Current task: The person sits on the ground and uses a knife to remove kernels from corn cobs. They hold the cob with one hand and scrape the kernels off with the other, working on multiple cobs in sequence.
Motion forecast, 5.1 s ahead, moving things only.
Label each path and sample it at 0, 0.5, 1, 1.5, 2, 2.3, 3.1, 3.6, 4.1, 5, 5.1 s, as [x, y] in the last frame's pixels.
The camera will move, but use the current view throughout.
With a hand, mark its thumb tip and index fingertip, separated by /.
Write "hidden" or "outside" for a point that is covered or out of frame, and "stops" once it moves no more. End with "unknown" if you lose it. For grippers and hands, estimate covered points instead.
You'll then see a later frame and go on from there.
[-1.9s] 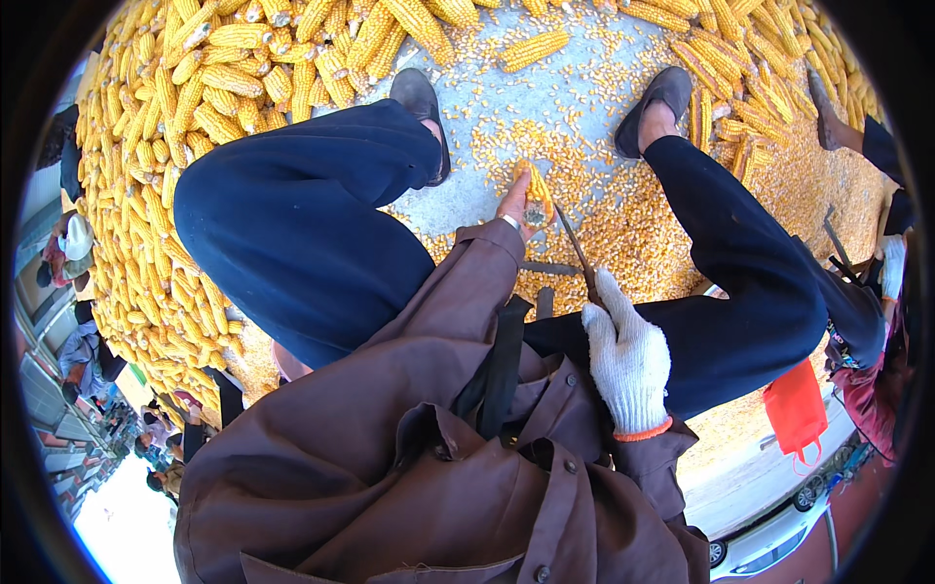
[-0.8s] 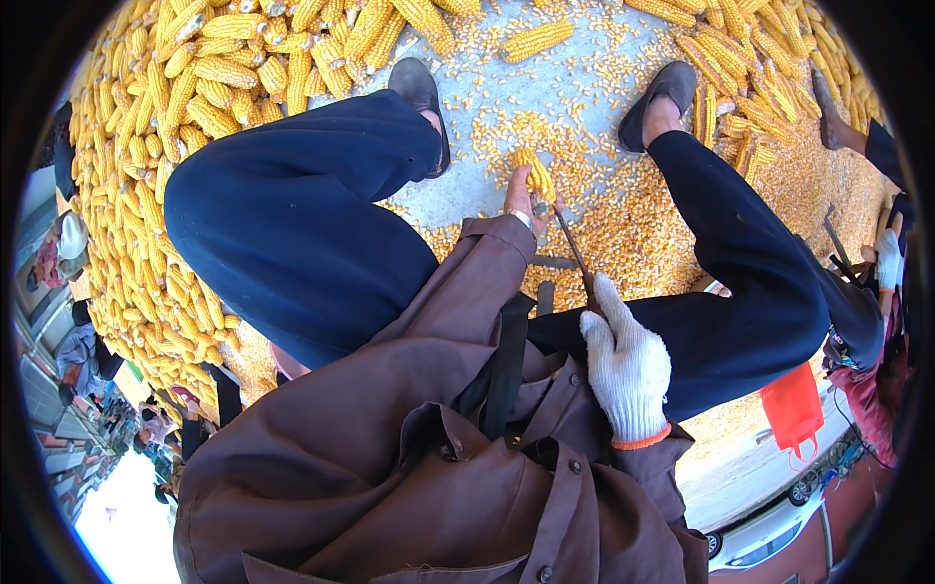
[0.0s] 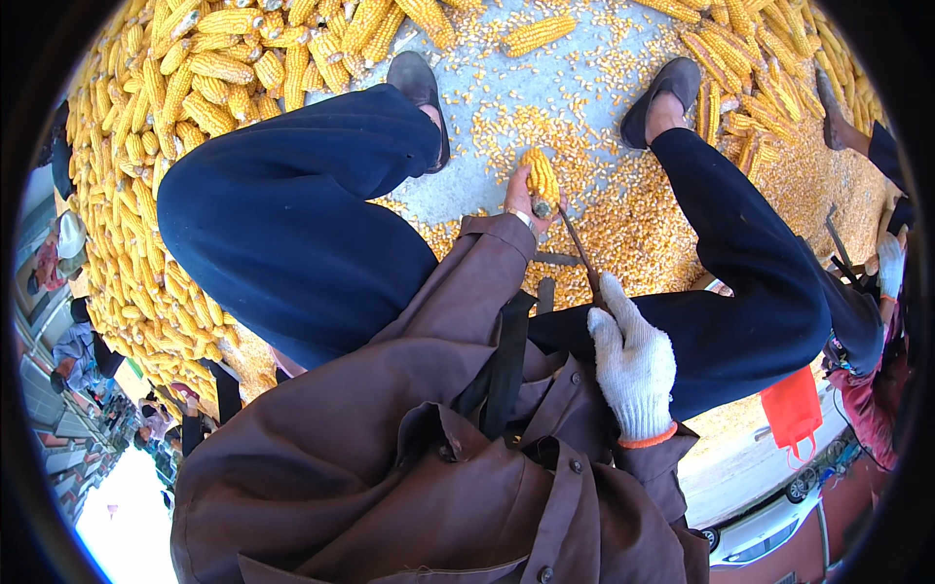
yellow corn cob: [541, 180] [544, 179] [550, 179] [552, 176] [556, 172] [555, 172] [558, 173] [561, 175] [558, 175] hidden hidden
knife-like screwdriver with a brown handle: [583, 255] [591, 255] [588, 256] [579, 253] [592, 255] [591, 253] [594, 252] [604, 258] [605, 263] [604, 253] [601, 252]
left hand: [524, 162]/[552, 174] [524, 160]/[546, 167] [534, 153]/[545, 162] [539, 156]/[551, 166] [546, 153]/[559, 161] [547, 155]/[558, 166] [561, 161]/[558, 174] [568, 171]/[556, 184] [573, 171]/[557, 186] unknown
right hand: [600, 315]/[612, 284] [616, 311]/[622, 280] [608, 317]/[620, 285] [586, 309]/[603, 277] [610, 311]/[612, 290] [603, 312]/[614, 290] [603, 310]/[616, 278] [620, 307]/[632, 282] [615, 308]/[628, 287] [618, 289]/[624, 263] [610, 299]/[617, 272]

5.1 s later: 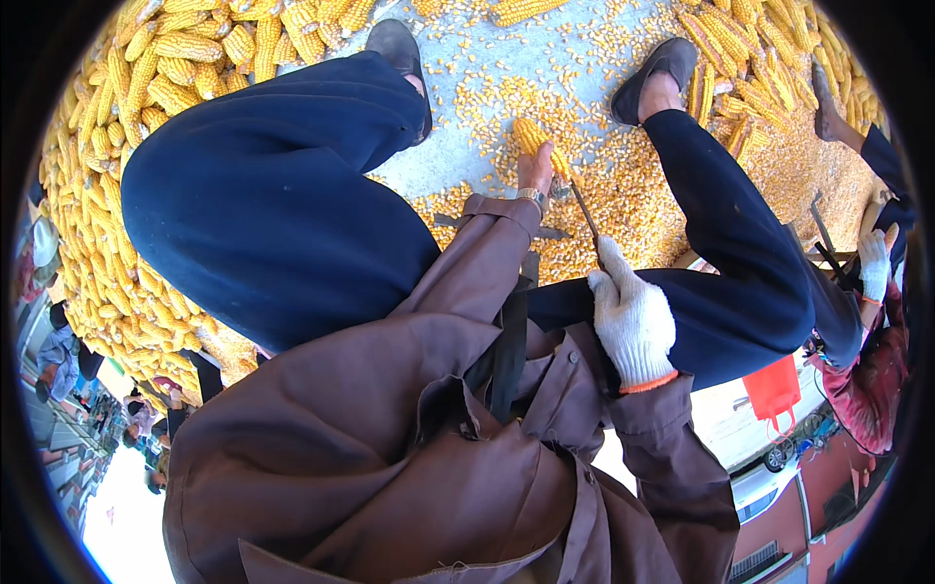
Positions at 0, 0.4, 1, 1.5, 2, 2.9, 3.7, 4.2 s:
knife-like screwdriver with a brown handle: [593, 231] [590, 224] [571, 227] [567, 209] [568, 206] [564, 192] [552, 195] [545, 176]
right hand: [602, 280]/[609, 252] [605, 269]/[613, 241] [576, 270]/[588, 249] [573, 240]/[583, 219] [578, 230]/[585, 217] [578, 223]/[584, 208] [555, 232]/[566, 205] [548, 220]/[556, 194]

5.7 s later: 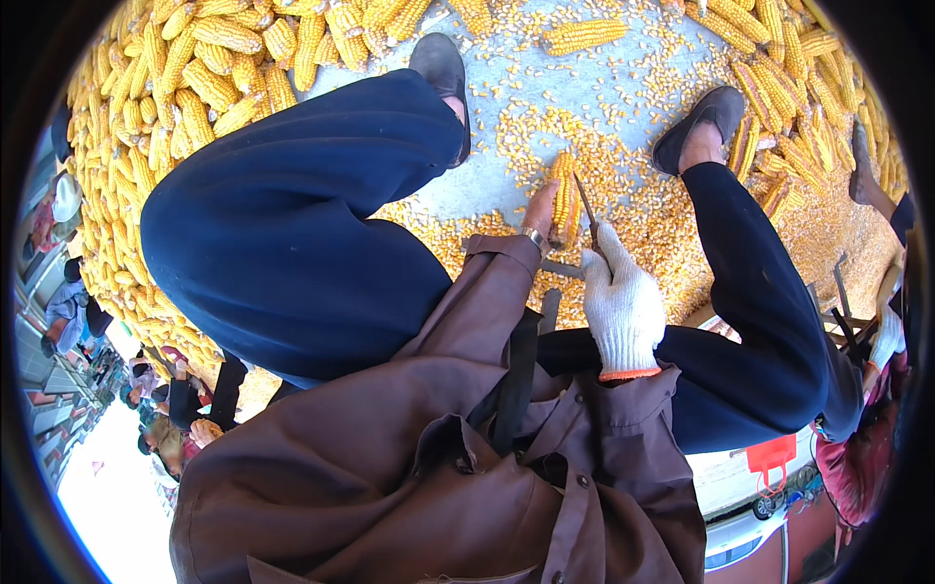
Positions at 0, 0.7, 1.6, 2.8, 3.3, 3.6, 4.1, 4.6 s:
knife-like screwdriver with a brown handle: [590, 216] [599, 202] [616, 258] [618, 299] [612, 302] [613, 301] [605, 290] [603, 281]
left hand: [552, 176]/[570, 184] [570, 180]/[574, 185] [549, 180]/[570, 187] [551, 177]/[568, 183] [553, 183]/[568, 189] stops
right hand: [594, 257]/[608, 235] [596, 225]/[610, 206] [617, 315]/[637, 287] [633, 349]/[646, 313] [622, 354]/[634, 318] [620, 345]/[633, 314] [607, 338]/[619, 306] [606, 317]/[619, 283]

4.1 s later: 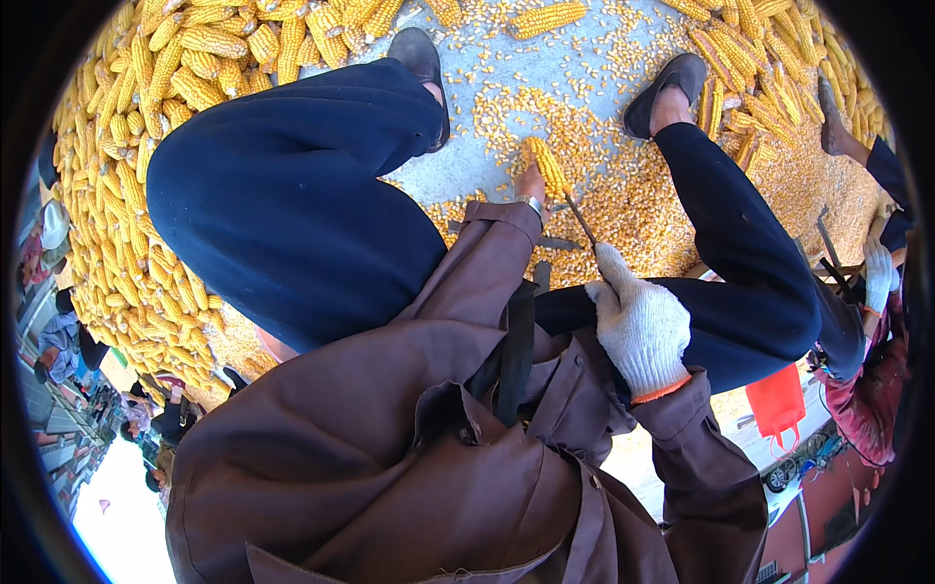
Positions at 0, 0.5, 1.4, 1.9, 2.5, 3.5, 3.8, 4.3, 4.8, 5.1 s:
knife-like screwdriver with a brown handle: [593, 239] [590, 230] [604, 260] [596, 262] [590, 246] [578, 220] [570, 214] [565, 196] [551, 153] [576, 176]
left hand: [533, 166]/[547, 172] [534, 165]/[548, 171] [528, 149]/[540, 154] [533, 147]/[545, 154] unknown
right hand: [602, 286]/[609, 254] [597, 263]/[605, 230] [613, 308]/[627, 273] [605, 312]/[619, 279] [600, 291]/[612, 258] [579, 241]/[590, 222] [576, 251]/[586, 231] [571, 228]/[580, 212] [553, 190]/[558, 174] [583, 207]/[591, 190]

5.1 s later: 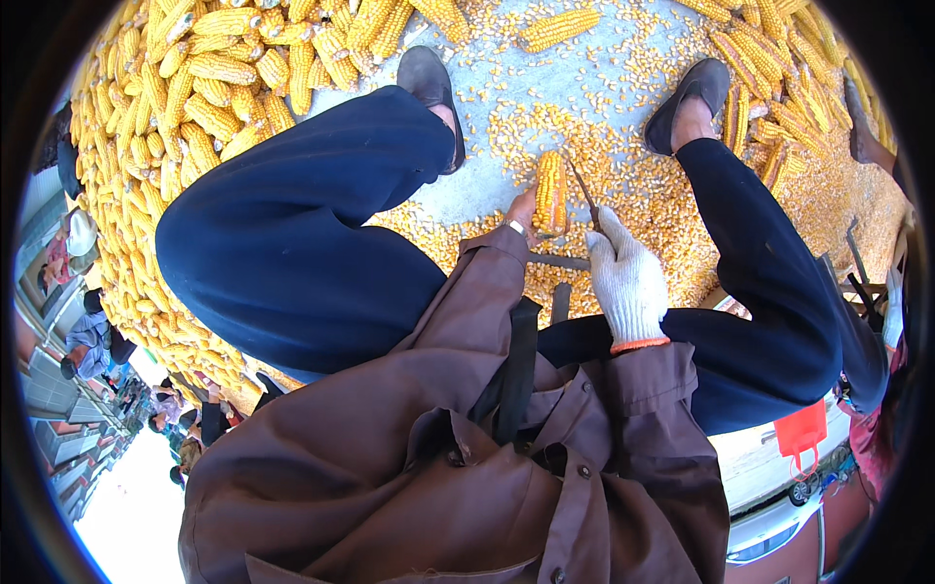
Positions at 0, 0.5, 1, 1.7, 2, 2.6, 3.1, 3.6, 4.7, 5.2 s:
yellow corn cob: hidden hidden [543, 152] [566, 153] [567, 158] [586, 162] [586, 161] [614, 187] [600, 201] [589, 195]
knife-like screwdriver with a brown handle: [590, 203] [573, 212] [589, 204] [638, 194] [617, 101] stops
right hand: [597, 236]/[607, 216] [570, 241]/[579, 229] [590, 239]/[606, 213] [650, 233]/[665, 199] [637, 200]/[664, 175] [594, 246]/[599, 220] [608, 224]/[610, 195] [665, 206]/[649, 172] [634, 195]/[626, 174] [625, 196]/[624, 172]

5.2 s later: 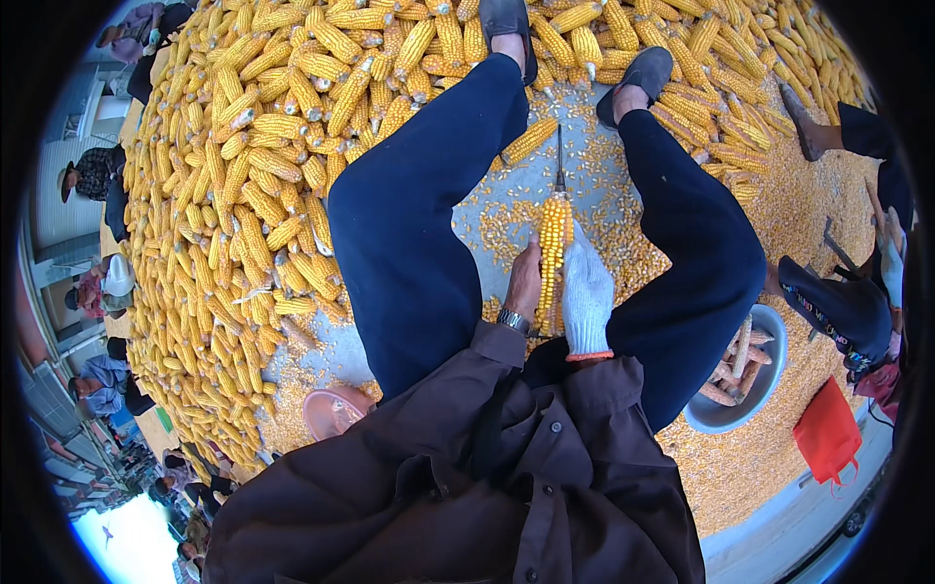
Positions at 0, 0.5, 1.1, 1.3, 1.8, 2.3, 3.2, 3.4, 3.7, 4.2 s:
yellow corn cob: [552, 258] [561, 256] [563, 269] [565, 269] [579, 279] stops
left hand: [528, 232]/[559, 248] [546, 238]/[558, 244] [547, 239]/[567, 255] [554, 241]/[569, 258] [577, 291]/[571, 276] [557, 276]/[567, 279] [559, 290]/[568, 288] [552, 285]/[563, 287] [561, 298]/[566, 282] [554, 289]/[563, 275]
right hand: [574, 248]/[575, 234] [576, 249]/[579, 241] [583, 242]/[579, 245] [589, 239]/[586, 234] [621, 236]/[588, 231] stops

